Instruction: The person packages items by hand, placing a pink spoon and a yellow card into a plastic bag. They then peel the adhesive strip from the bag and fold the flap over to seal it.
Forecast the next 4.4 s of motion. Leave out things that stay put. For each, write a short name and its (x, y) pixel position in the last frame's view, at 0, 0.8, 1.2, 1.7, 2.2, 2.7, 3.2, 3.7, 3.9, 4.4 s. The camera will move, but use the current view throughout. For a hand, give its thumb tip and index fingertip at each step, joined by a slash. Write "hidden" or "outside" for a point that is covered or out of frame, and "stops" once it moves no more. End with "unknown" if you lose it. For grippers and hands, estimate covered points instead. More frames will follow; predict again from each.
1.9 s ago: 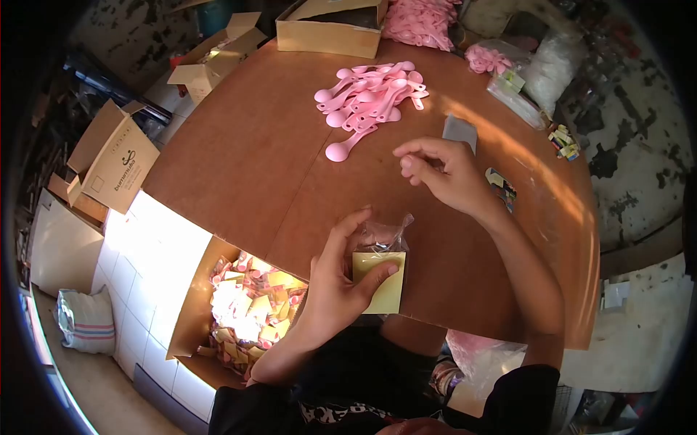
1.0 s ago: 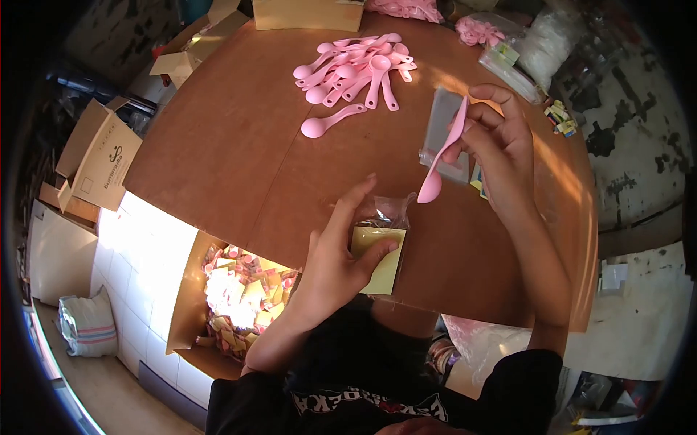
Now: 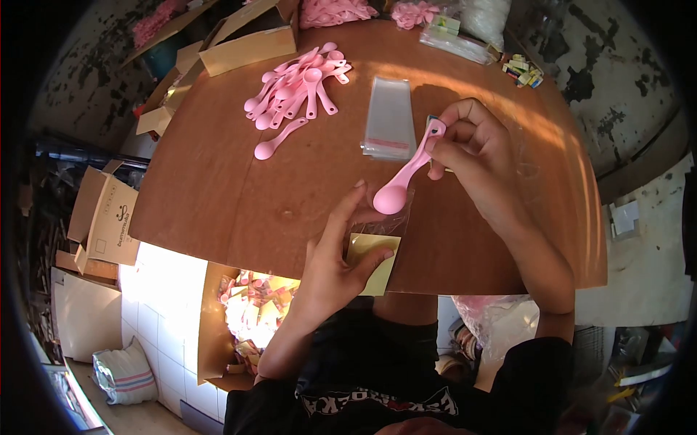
pink plastic spoon: (411, 167) (377, 204) (375, 230) (385, 257) (370, 242) (415, 229) (408, 205) (378, 210) (374, 212) (372, 215)
clear plastic bag: (376, 236) (368, 237) (364, 245) (382, 260) (361, 247) (400, 242) (398, 207) (371, 216) (363, 226) (361, 236)
yellow card: (371, 264) (365, 271) (360, 280) (357, 280) (353, 280) (392, 273) (380, 259) (370, 247) (363, 251) (361, 253)
thin clear adhesive backing strip: hidden hidden hidden (419, 234) (502, 114) hidden hidden hidden hidden hidden
left hand: (383, 250)/(357, 180) (365, 213)/(332, 162) (366, 224)/(370, 197) (370, 251)/(388, 230) (336, 237)/(334, 205) (388, 230)/(388, 209) (401, 238)/(381, 181) (363, 219)/(350, 186) (341, 199)/(345, 192) (335, 208)/(339, 199)
right hand: (429, 143)/(437, 126) (392, 184)/(397, 160) (391, 207)/(390, 193) (411, 227)/(406, 220) (522, 127)/(518, 123) (411, 244)/(402, 206) (416, 182)/(410, 173) (388, 191)/(383, 188) (384, 195)/(375, 192) (391, 205)/(382, 195)

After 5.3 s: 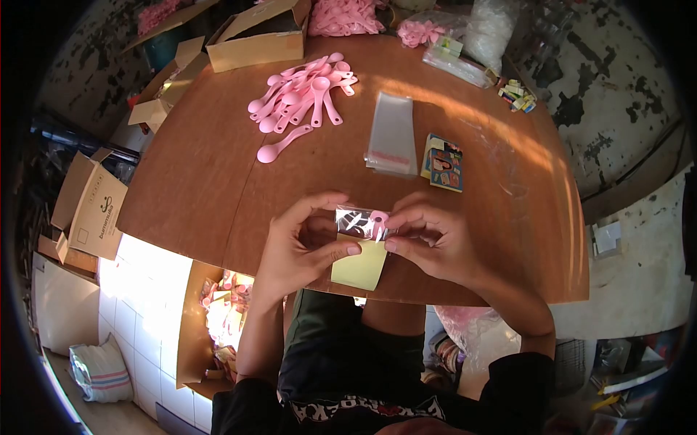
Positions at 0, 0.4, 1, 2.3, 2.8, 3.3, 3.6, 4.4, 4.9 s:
clear plastic bag: hidden (405, 129) (400, 131) (396, 138) (396, 140) (402, 143) (397, 158) (345, 201) (372, 251)
yellow card with printed front: (444, 163) (444, 163) (444, 163) (444, 163) (444, 163) (444, 163) (448, 169) (452, 156) (429, 182)
left hand: (358, 241)/(350, 205) (283, 315)/(281, 289) (287, 327)/(287, 304) (363, 155)/(366, 123) (394, 153)/(383, 134) (383, 151)/(380, 102) (385, 148)/(396, 127) (338, 163)/(344, 158) (385, 223)/(391, 214)
right hand: (390, 242)/(387, 222) (400, 191)/(399, 162) (398, 177)/(403, 150) (404, 148)/(402, 151) (417, 146)/(414, 149) (439, 135)/(439, 135) (451, 160)/(450, 149) (470, 171)/(471, 163) (476, 188)/(472, 177)

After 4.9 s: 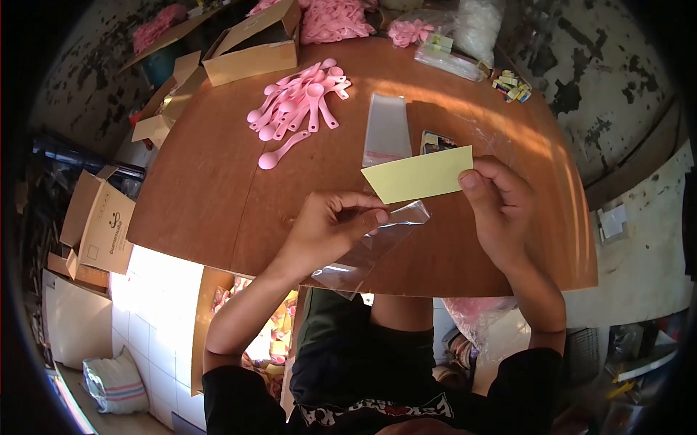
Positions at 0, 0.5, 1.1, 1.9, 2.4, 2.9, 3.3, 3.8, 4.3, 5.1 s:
pink plastic spoon: (323, 108) (323, 108) (323, 108) (323, 108) (323, 108) (323, 108) (323, 108) (319, 97) (368, 68) (385, 142)
clear plastic bag: (368, 245) (370, 242) (377, 222) (368, 252) (364, 249) (372, 215) (315, 240) (329, 239) (317, 218) (351, 205)
yellow card with printed front: (419, 175) (421, 177) (389, 236) (396, 183) (362, 250) (331, 257) (312, 261) (327, 258) (313, 239) (347, 232)
left hand: (380, 217)/(386, 209) (381, 217)/(387, 212) (371, 218)/(364, 181) (383, 235)/(386, 200) (381, 241)/(382, 192) (375, 246)/(368, 188) (329, 249)/(316, 219) (342, 251)/(329, 219) (330, 219)/(324, 201) (361, 226)/(349, 190)
right hand: (463, 175)/(459, 165) (460, 174)/(455, 171) (425, 204)/(406, 205) (438, 172)/(436, 162) (396, 229)/(392, 219) (377, 240)/(364, 230) (344, 126)/(340, 121) (330, 103)/(328, 97) (392, 74)/(387, 66) (399, 121)/(400, 91)

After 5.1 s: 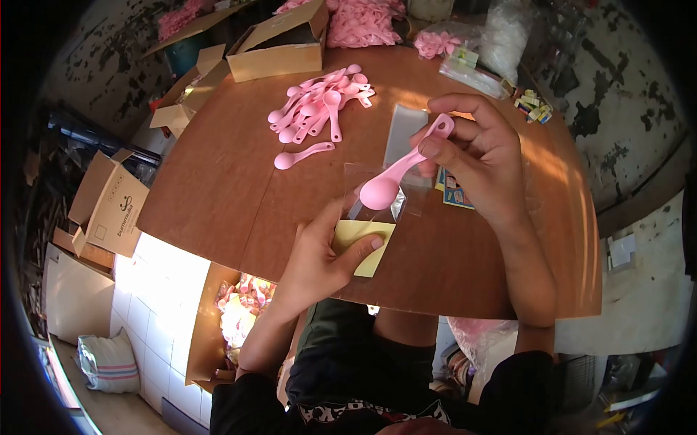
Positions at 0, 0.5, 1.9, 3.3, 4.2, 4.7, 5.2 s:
pink plastic spoon: (408, 162) (375, 221) (386, 265) (365, 249) (423, 191) (387, 224) (381, 219)
clear plastic bag: (367, 220) (366, 225) (383, 260) (361, 251) (434, 189) (410, 233) (403, 231)
yellow card with printed front: (362, 247) (364, 251) (372, 283) (365, 271) (432, 206) (408, 250) (401, 250)
thin clear adhesive backing strip: hidden hidden (474, 145) (522, 155) hidden hidden hidden
left hand: (376, 241)/(367, 204) (384, 236)/(370, 185) (388, 270)/(387, 220) (375, 254)/(336, 188) (416, 246)/(376, 162) (408, 232)/(404, 202) (393, 224)/(396, 203)
right hand: (425, 142)/(427, 110) (383, 208)/(381, 195) (479, 158)/(482, 150) (527, 154)/(528, 148) (453, 178)/(450, 169) (444, 208)/(434, 188) (431, 216)/(425, 210)

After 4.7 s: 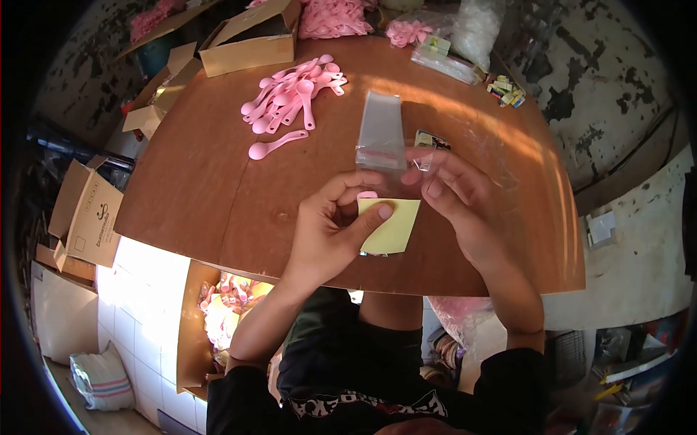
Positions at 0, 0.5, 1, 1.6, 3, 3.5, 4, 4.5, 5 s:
pink plastic spoon: (367, 198) (360, 196) (364, 196) (381, 210) hidden hidden hidden (363, 188) (368, 189)
clear plastic bag: (390, 209) (382, 209) (386, 211) (396, 220) (393, 215) (393, 209) (383, 207) (381, 181) (385, 190)
yellow card with printed front: (389, 226) (382, 228) (386, 227) (395, 230) (392, 231) (388, 225) (381, 224) (383, 211) (388, 223)
left hand: (387, 208)/(382, 179) (372, 202)/(373, 182) (375, 198)/(378, 185) (387, 212)/(391, 199) (398, 199)/(402, 188) (398, 182)/(404, 177) (377, 177)/(383, 166) (351, 175)/(358, 162) (364, 181)/(370, 164)
right hand: (422, 180)/(411, 163) (409, 192)/(403, 187) (416, 186)/(417, 170) (428, 210)/(429, 190) (417, 221)/(406, 209) (415, 214)/(403, 199) (405, 195)/(398, 172) (402, 179)/(393, 172) (411, 171)/(404, 163)

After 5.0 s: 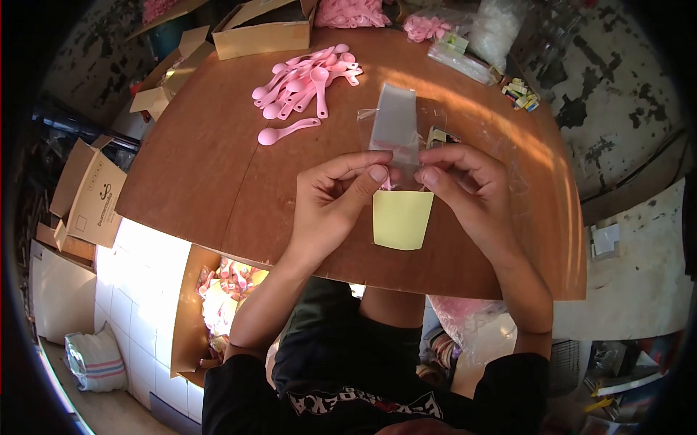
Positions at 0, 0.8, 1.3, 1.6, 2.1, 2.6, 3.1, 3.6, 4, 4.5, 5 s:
pink plastic spoon: (384, 183) (383, 193) (385, 194) (369, 216) hidden hidden hidden hidden hidden hidden hidden
clear plastic bag: (402, 185) (402, 225) (401, 223) (390, 239) hidden hidden hidden hidden hidden hidden hidden
yellow card with printed front: (402, 220) (401, 239) (401, 236) (390, 251) hidden hidden hidden hidden hidden hidden hidden
clear plastic bag: (395, 164) (395, 164) (395, 164) (395, 164) (393, 155) (383, 201) (364, 257) (348, 244) (351, 228) (376, 239) (371, 240)
yellow card with printed front: (442, 140) (442, 140) (442, 140) (442, 140) (442, 140) (442, 140) (452, 153) (442, 146) (445, 144) (410, 179) (405, 198)
left hand: (381, 174)/(388, 157) (366, 187)/(382, 172) (371, 199)/(379, 188) (377, 242)/(371, 207) (258, 301)/(251, 281) (334, 289)/(319, 251) (364, 251)/(359, 242) (334, 233)/(327, 217) (348, 223)/(343, 192) (378, 226)/(375, 202) (381, 224)/(375, 185)
right hand: (430, 167)/(422, 159) (438, 194)/(428, 185) (438, 201)/(429, 185) (412, 243)/(419, 206) (407, 185)/(406, 159) (392, 225)/(392, 220) (454, 187)/(452, 168) (450, 166)/(450, 157) (471, 156)/(473, 148) (466, 175)/(465, 166) (449, 186)/(450, 177)

